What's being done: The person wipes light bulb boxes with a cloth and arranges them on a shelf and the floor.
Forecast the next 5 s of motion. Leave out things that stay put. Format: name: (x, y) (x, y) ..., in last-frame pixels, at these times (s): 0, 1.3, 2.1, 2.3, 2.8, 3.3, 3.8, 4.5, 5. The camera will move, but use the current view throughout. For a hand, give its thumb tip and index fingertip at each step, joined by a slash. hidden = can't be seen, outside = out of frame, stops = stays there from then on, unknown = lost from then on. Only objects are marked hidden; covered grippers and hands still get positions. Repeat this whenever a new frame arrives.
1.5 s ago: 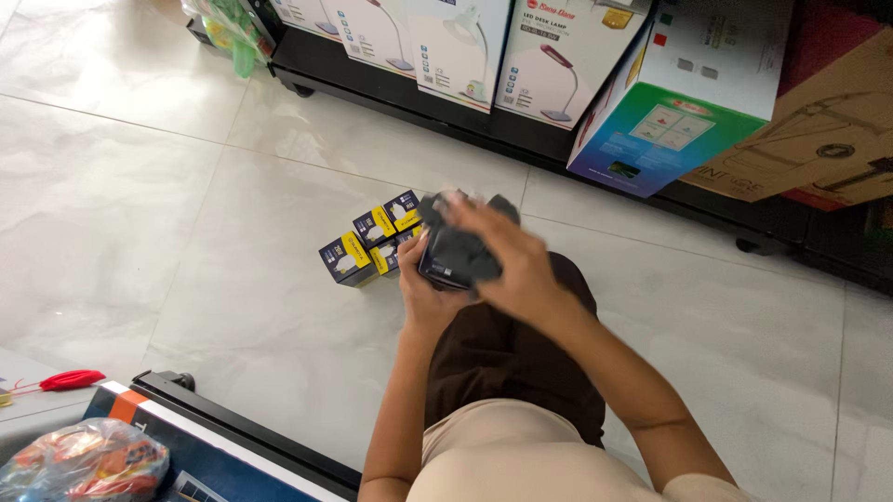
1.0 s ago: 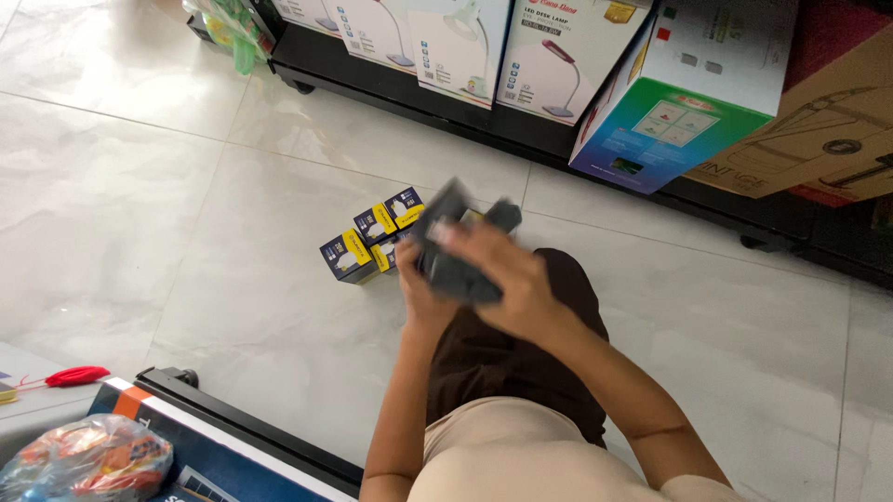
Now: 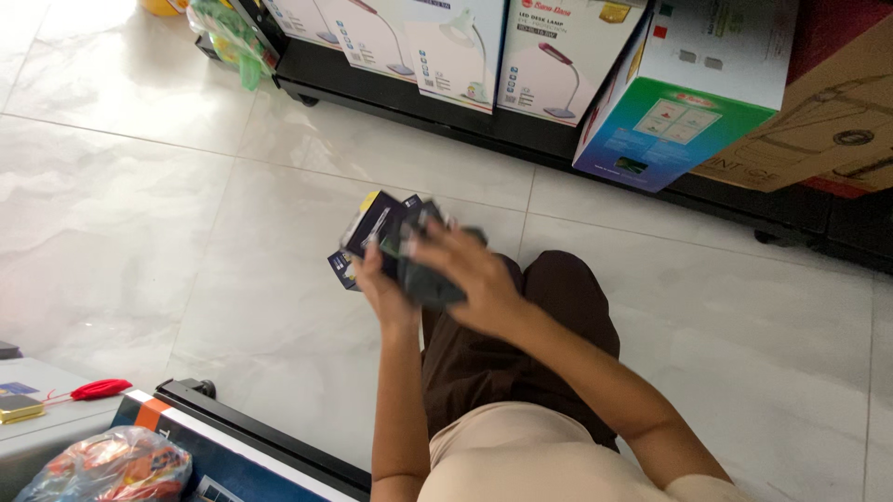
dark grey cloth: (430, 268) (442, 261) (480, 238) (488, 241) (516, 233) (488, 202) (472, 215) (464, 221) (459, 225)
navy and yellow light bulb box: (378, 230) (400, 236) (421, 254) (439, 252) (481, 236) (460, 203) (446, 205) (438, 205) (434, 202)
left hand: (370, 249)/(374, 225) (378, 239)/(409, 212) (449, 276)/(383, 242) (458, 277)/(398, 227) (476, 268)/(454, 240) (457, 219)/(447, 213) (449, 215)/(423, 214) (441, 226)/(426, 222) (439, 219)/(428, 221)
right hand: (422, 289)/(417, 250) (427, 282)/(438, 247) (477, 234)/(478, 211) (476, 235)/(479, 214) (495, 227)/(506, 212) (473, 198)/(481, 188) (464, 209)/(472, 199) (455, 214)/(468, 205) (444, 210)/(457, 209)

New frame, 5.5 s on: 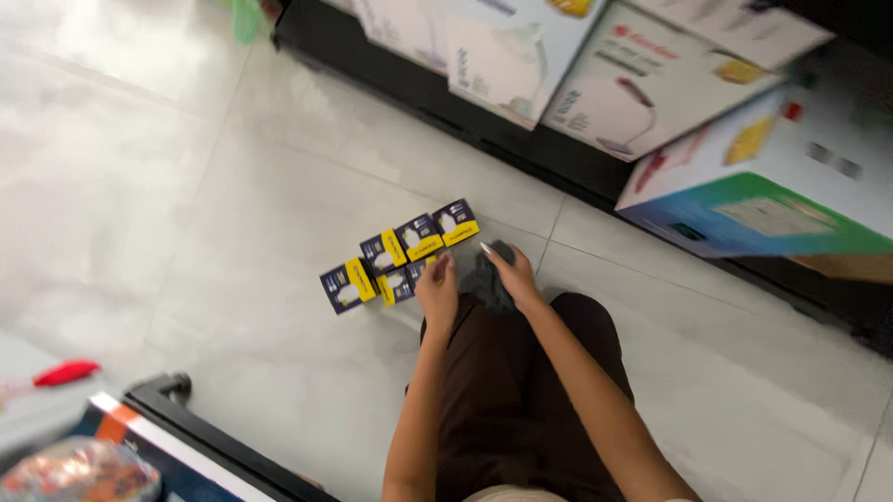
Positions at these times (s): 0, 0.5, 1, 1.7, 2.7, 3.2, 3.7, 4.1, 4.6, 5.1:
dark grey cloth: (490, 275) (671, 361) outside outside outside outside outside (821, 399) (793, 409) outside
navy and yellow light bulb box: hidden hidden hidden hidden outside outside outside (825, 298) (669, 372) (667, 444)
left hand: (449, 261)/(446, 256) (677, 330)/(681, 311) outside unknown
right hand: (490, 250)/(492, 250) (727, 347)/(704, 320) outside outside outside outside outside (853, 391)/(841, 337) (862, 405)/(837, 359) outside

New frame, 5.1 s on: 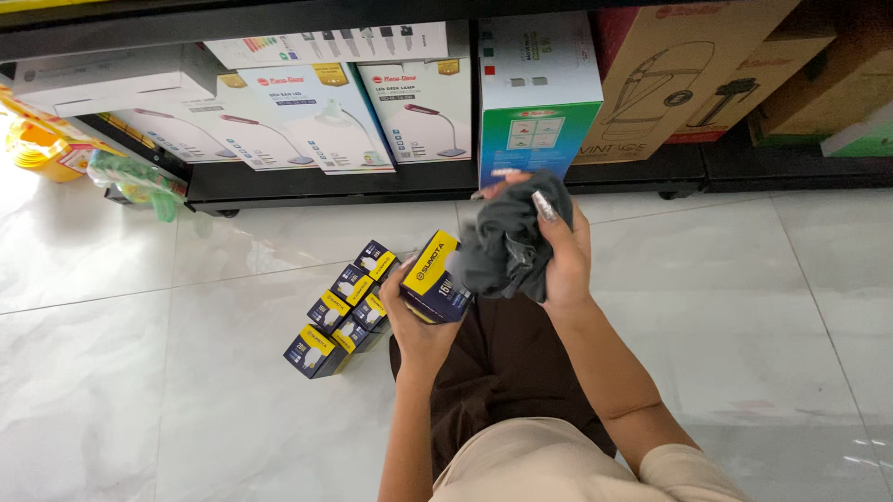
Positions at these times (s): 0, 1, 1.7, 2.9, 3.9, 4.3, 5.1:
dark grey cloth: (507, 243) (439, 242) (426, 234) (424, 249) (444, 226) (433, 239) (465, 227)
navy and yellow light bulb box: (437, 280) (426, 283) (422, 285) (382, 284) (417, 277) (405, 261) (425, 243)
left hand: (461, 298)/(404, 269) (449, 291)/(403, 274) (443, 289)/(395, 266) (371, 287)/(333, 261) (408, 272)/(371, 255) (410, 253)/(375, 248) (422, 249)/(378, 225)
right hand: (539, 222)/(506, 195) (431, 254)/(425, 210) (418, 254)/(408, 208) (414, 252)/(415, 214) (438, 229)/(438, 195) (426, 253)/(422, 220) (459, 227)/(457, 202)

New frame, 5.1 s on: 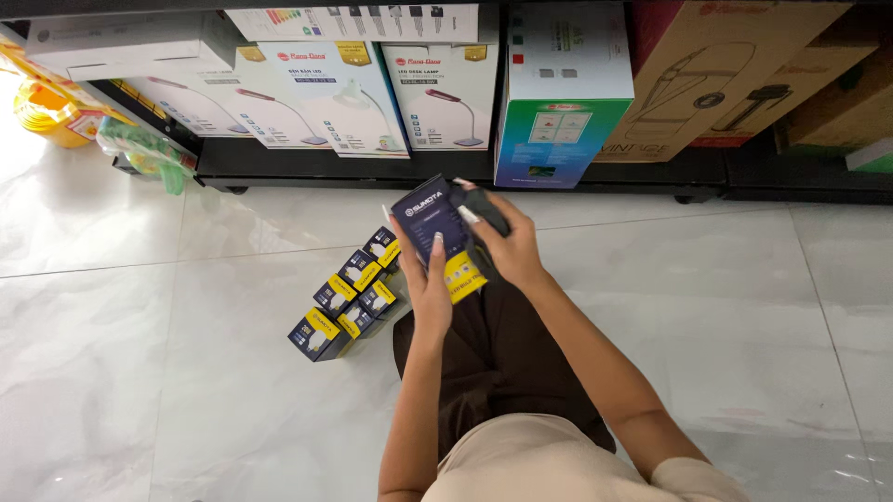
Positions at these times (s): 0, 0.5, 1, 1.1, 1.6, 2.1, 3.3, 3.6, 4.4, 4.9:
dark grey cloth: (481, 223) (455, 235) (444, 257) (435, 256) (431, 237) (435, 231) (505, 219) (428, 251) (413, 291) (419, 283)
navy and yellow light bulb box: (440, 237) (419, 241) (398, 242) (392, 239) (428, 279) (429, 272) (415, 272) (441, 285) (418, 271) (407, 276)
left hand: (437, 243)/(393, 216) (444, 263)/(400, 236) (420, 265)/(359, 252) (419, 271)/(359, 253) (459, 286)/(393, 273) (455, 279)/(377, 260) (417, 270)/(407, 251) (415, 270)/(406, 255) (393, 281)/(398, 266) (392, 274)/(379, 263)
right hand: (476, 223)/(475, 197) (450, 229)/(448, 188) (437, 277)/(432, 237) (425, 286)/(422, 247) (432, 267)/(408, 245) (447, 246)/(428, 223) (495, 220)/(535, 166) (438, 267)/(453, 219) (428, 309)/(411, 261) (423, 295)/(406, 255)

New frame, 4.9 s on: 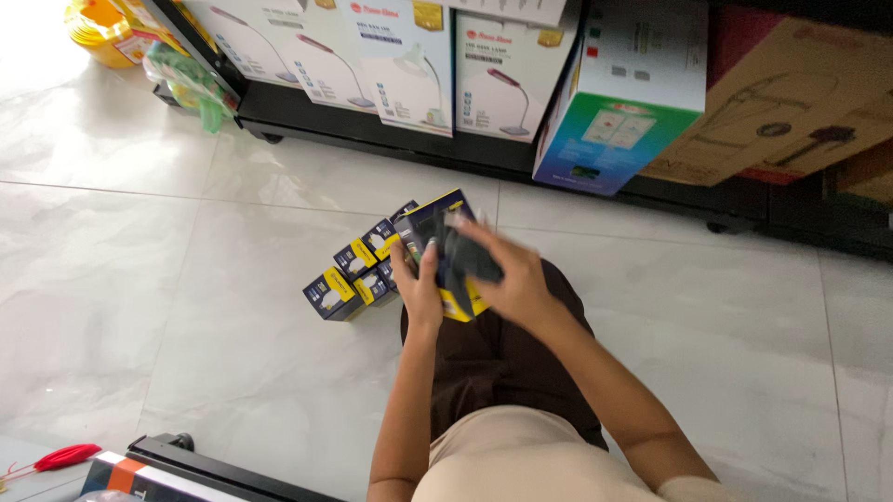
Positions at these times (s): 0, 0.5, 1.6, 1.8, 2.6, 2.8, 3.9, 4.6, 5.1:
dark grey cloth: (465, 258) (488, 208) (447, 325) (437, 288) (460, 291) (544, 227) (489, 246) (455, 222) (459, 266)
navy and yellow light bulb box: (442, 251) (468, 273) (443, 260) (444, 265) (445, 248) (478, 245) (442, 238) (451, 267) (442, 224)
left hand: (430, 246)/(415, 233) (419, 246)/(450, 233) (393, 239)/(418, 228) (407, 244)/(432, 229) (399, 252)/(429, 243) (431, 264)/(454, 232) (433, 248)/(423, 221) (407, 255)/(408, 230) (408, 241)/(422, 225)
right hand: (464, 272)/(460, 226) (484, 221)/(495, 175) (469, 333)/(426, 315) (436, 307)/(418, 267) (459, 308)/(470, 275) (528, 231)/(560, 195) (493, 261)/(505, 220) (456, 254)/(451, 196) (461, 284)/(454, 251)

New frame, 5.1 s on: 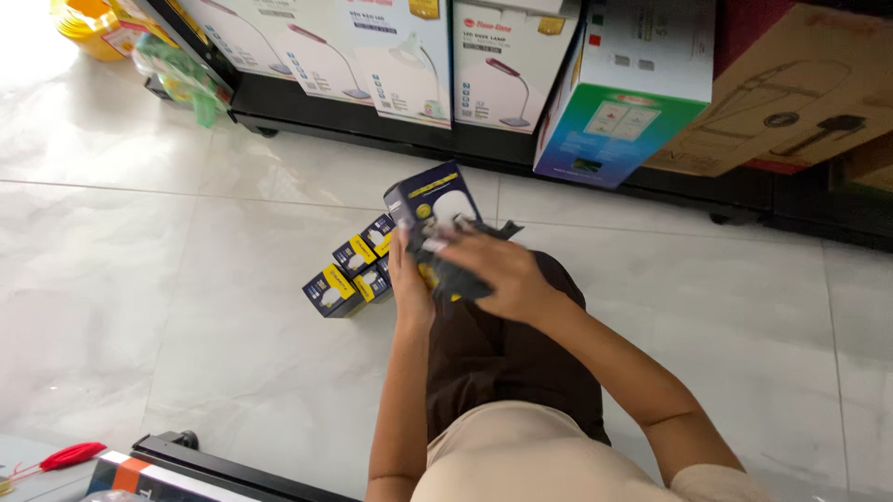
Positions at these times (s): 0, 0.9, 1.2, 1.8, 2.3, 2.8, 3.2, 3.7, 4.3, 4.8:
dark grey cloth: (455, 264) (435, 262) (430, 202) (484, 226) (465, 240) (454, 242) stops
navy and yellow light bulb box: (437, 220) (427, 220) (420, 256) (448, 236) (438, 250) (427, 247) (424, 242) (422, 243) (429, 240) (430, 239)
left hand: (403, 238)/(417, 221) (417, 251)/(395, 230) (428, 259)/(389, 243) (443, 258)/(411, 222) (434, 254)/(432, 250) (424, 247)/(402, 249) (424, 248)/(422, 257) (418, 247)/(428, 262) (368, 261)/(340, 301) (376, 252)/(335, 280)
right hand: (458, 281)/(449, 248) (437, 276)/(430, 234) (436, 226)/(444, 179) (470, 221)/(475, 210) (453, 241)/(459, 231) (444, 244)/(454, 223) stops

